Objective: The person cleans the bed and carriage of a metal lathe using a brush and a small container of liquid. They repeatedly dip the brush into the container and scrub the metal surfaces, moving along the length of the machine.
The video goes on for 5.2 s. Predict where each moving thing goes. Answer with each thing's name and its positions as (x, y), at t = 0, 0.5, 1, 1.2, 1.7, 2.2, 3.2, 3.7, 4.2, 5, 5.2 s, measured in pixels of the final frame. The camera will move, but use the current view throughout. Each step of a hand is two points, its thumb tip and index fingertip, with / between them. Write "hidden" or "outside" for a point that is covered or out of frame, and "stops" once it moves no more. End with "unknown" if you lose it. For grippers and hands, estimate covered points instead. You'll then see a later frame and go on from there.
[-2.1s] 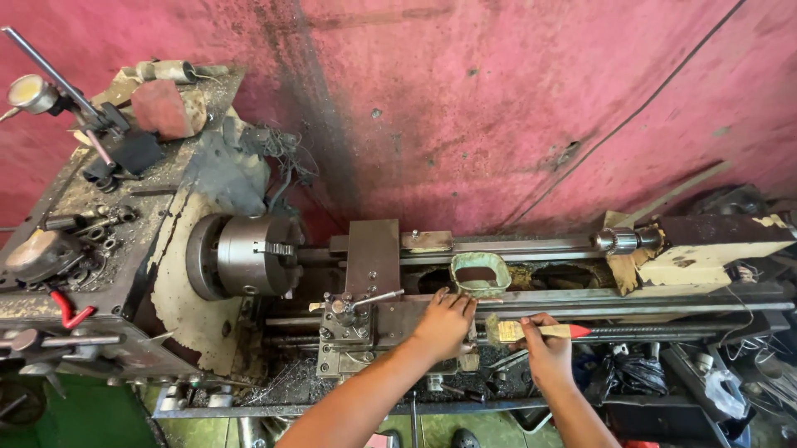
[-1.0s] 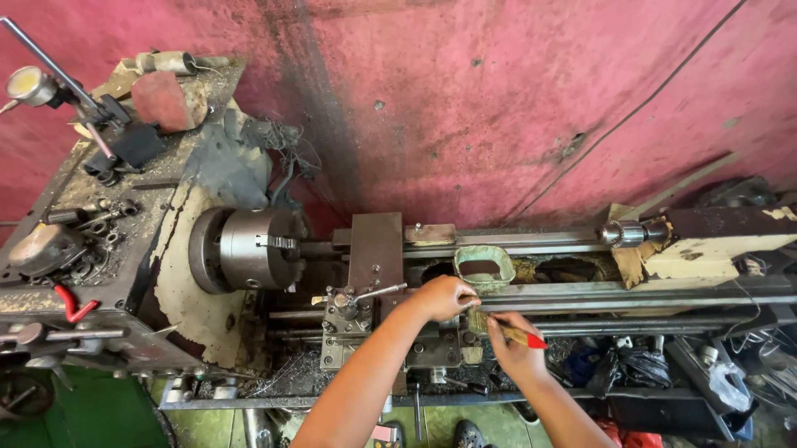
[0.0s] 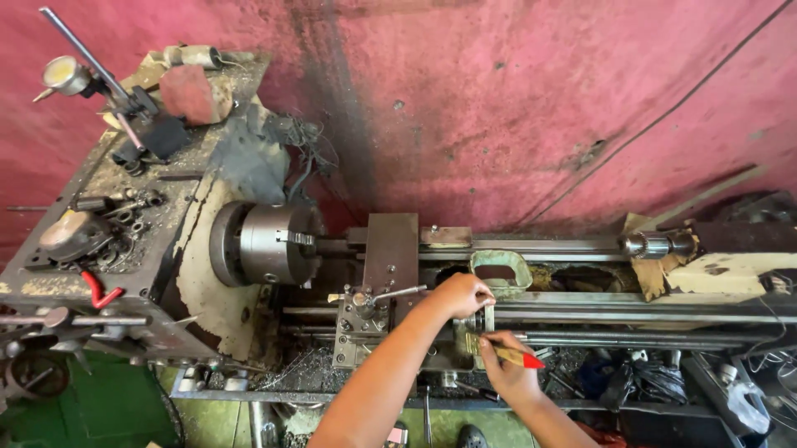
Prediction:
paintbrush with red-tipped wooden handle: (498, 351) (506, 355) (499, 359) (502, 359) (490, 368) (474, 367) (503, 360) (503, 336) (506, 308) (530, 322) (528, 325)
left hand: (492, 299)/(494, 302) (491, 298)/(492, 300) (483, 303)/(492, 294) (479, 307)/(491, 302) (484, 304)/(483, 307) (492, 283)/(469, 312) (480, 298)/(488, 295) (484, 295)/(490, 292) (480, 304)/(486, 280) (493, 353)/(491, 293) (489, 350)/(481, 315)
right hand: (483, 343)/(484, 339) (491, 344)/(493, 341) (484, 352)/(485, 347) (488, 349)/(491, 340) (476, 361)/(477, 355) (469, 363)/(457, 354) (495, 358)/(488, 349) (496, 348)/(487, 330) (498, 311)/(492, 303) (517, 323)/(512, 317) (515, 329)/(509, 321)

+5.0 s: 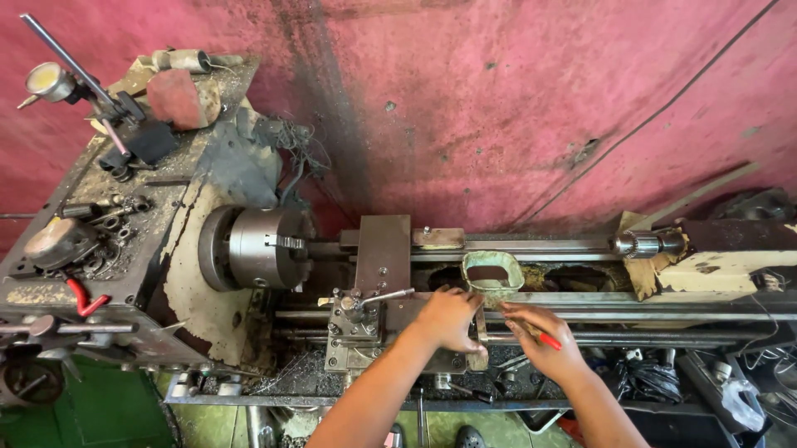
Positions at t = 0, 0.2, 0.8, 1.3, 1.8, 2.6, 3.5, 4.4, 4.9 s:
paintbrush with red-tipped wooden handle: (522, 324) (521, 326) (535, 327) (503, 350) (494, 376) (488, 364) (486, 372) (505, 384) (509, 376)
left hand: (486, 355)/(484, 294) (482, 352)/(474, 316) (483, 319)/(485, 316) (477, 307)/(484, 303) (480, 299)/(478, 301) (477, 296)/(480, 297) (478, 310)/(485, 298) (480, 303)/(483, 305) (481, 344)/(489, 333)
right hand: (509, 325)/(504, 319) (507, 331)/(502, 323) (518, 327)/(512, 319) (489, 351)/(483, 341) (490, 382)/(478, 367) (475, 360)/(471, 355) (473, 372)/(469, 364) (488, 381)/(485, 372) (493, 373)/(489, 365)

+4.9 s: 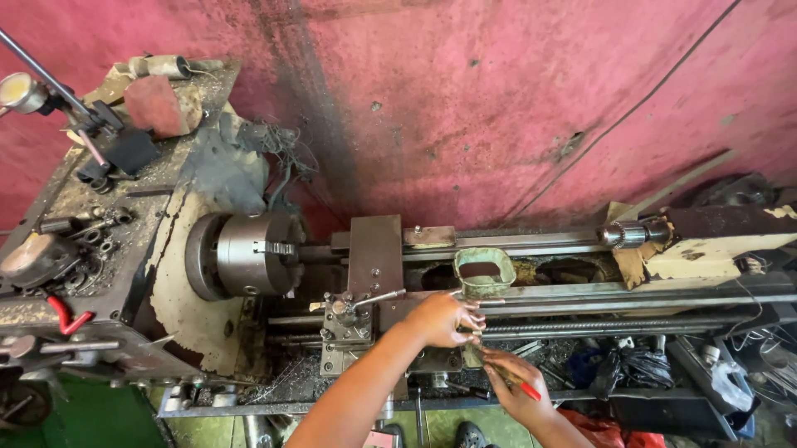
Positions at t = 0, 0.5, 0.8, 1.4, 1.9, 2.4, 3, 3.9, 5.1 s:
paintbrush with red-tipped wooden handle: (503, 372) (505, 360) (510, 354) (507, 346) (487, 369) (484, 359) (465, 359) (467, 377) (478, 368)
left hand: (474, 342)/(481, 330) (476, 357)/(488, 300) (480, 332)/(474, 321) (469, 302)/(475, 302) (472, 301)/(471, 304) (464, 303)/(472, 303) (465, 302)/(475, 302) (463, 301)/(473, 299) (466, 307)/(471, 306)
right hand: (487, 370)/(483, 361) (489, 357)/(484, 347) (493, 350)/(491, 341) (491, 344)/(490, 338) (480, 367)/(471, 354) (474, 350)/(470, 342) (463, 363)/(447, 346) (459, 376)/(451, 366) (458, 363)/(454, 356)

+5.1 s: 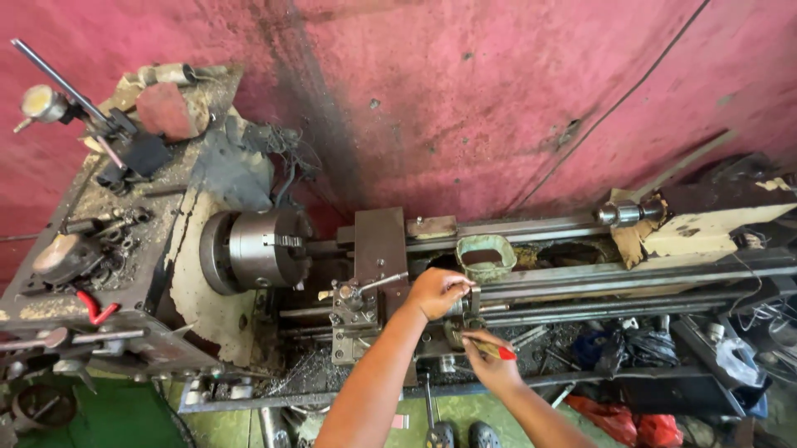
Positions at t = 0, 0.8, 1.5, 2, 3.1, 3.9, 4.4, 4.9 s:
paintbrush with red-tipped wooden handle: (483, 346) (485, 343) (487, 350) (467, 367) (457, 355) (460, 361) (505, 330) (495, 329)
right hand: (463, 342)/(459, 336) (464, 341)/(461, 332) (470, 347)/(466, 337) (456, 364)/(450, 356) (464, 362)/(441, 348) (471, 374)/(450, 366) (500, 331)/(492, 328) (483, 326)/(479, 325)

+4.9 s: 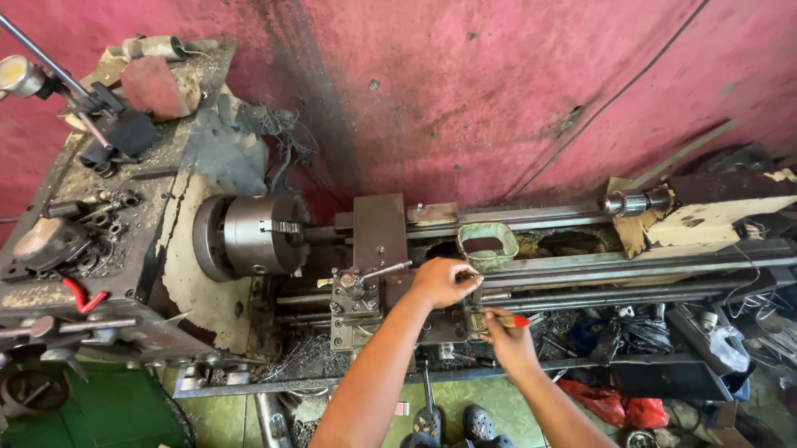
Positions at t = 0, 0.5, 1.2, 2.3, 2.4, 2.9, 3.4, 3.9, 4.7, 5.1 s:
paintbrush with red-tipped wooden handle: (498, 321) (512, 321) (517, 312) (541, 317) (543, 318) (543, 323) (542, 323) (538, 325) stops
left hand: (482, 280)/(477, 278) (484, 279)/(474, 277) (478, 277)/(476, 285) (497, 314)/(485, 264) (492, 285)/(484, 264) (482, 324)/(479, 269) (494, 291)/(480, 271) (495, 289)/(487, 269) (481, 325)/(478, 263) (485, 299)/(475, 292)
right hand: (486, 318)/(481, 316) (502, 314)/(499, 315) (501, 308)/(497, 302) (532, 312)/(532, 309) (535, 314)/(538, 310) (536, 318)/(537, 314) (534, 318)/(534, 315) (532, 320)/(533, 317) stops

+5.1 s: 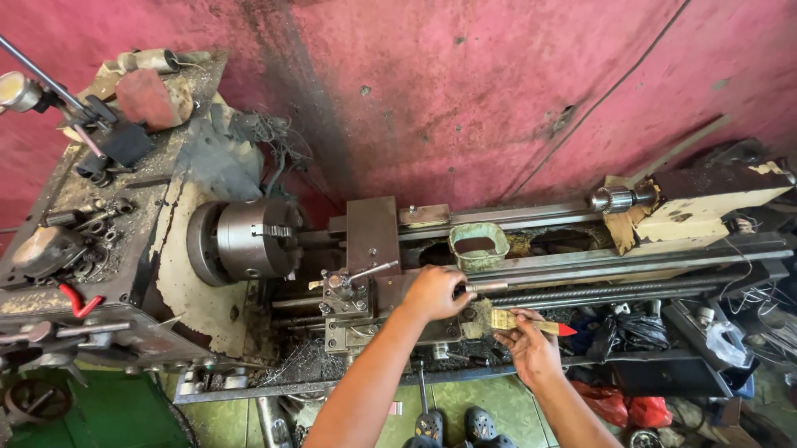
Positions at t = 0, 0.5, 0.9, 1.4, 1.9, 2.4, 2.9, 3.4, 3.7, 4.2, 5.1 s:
paintbrush with red-tipped wooden handle: (523, 324) (504, 310) (488, 322) (481, 316) (480, 309) (476, 304) (480, 308) (473, 321) (466, 297) (477, 329) (453, 333)
left hand: (474, 296)/(464, 289) (470, 277)/(461, 281) (469, 274)/(463, 280) (469, 275)/(466, 274) (470, 273)/(463, 269) (467, 273)/(465, 273) (462, 270)/(464, 271) (459, 258)/(465, 269) (449, 246)/(464, 265) (456, 262)/(463, 269) (460, 247)/(463, 269)
right hand: (517, 319)/(519, 316) (490, 306)/(485, 300) (473, 324)/(469, 320) (466, 319)/(463, 314) (467, 303)/(462, 299) (465, 299)/(460, 293) (466, 305)/(463, 297) (457, 321)/(456, 314) (451, 294)/(448, 287) (465, 326)/(461, 315) (453, 327)/(435, 317)

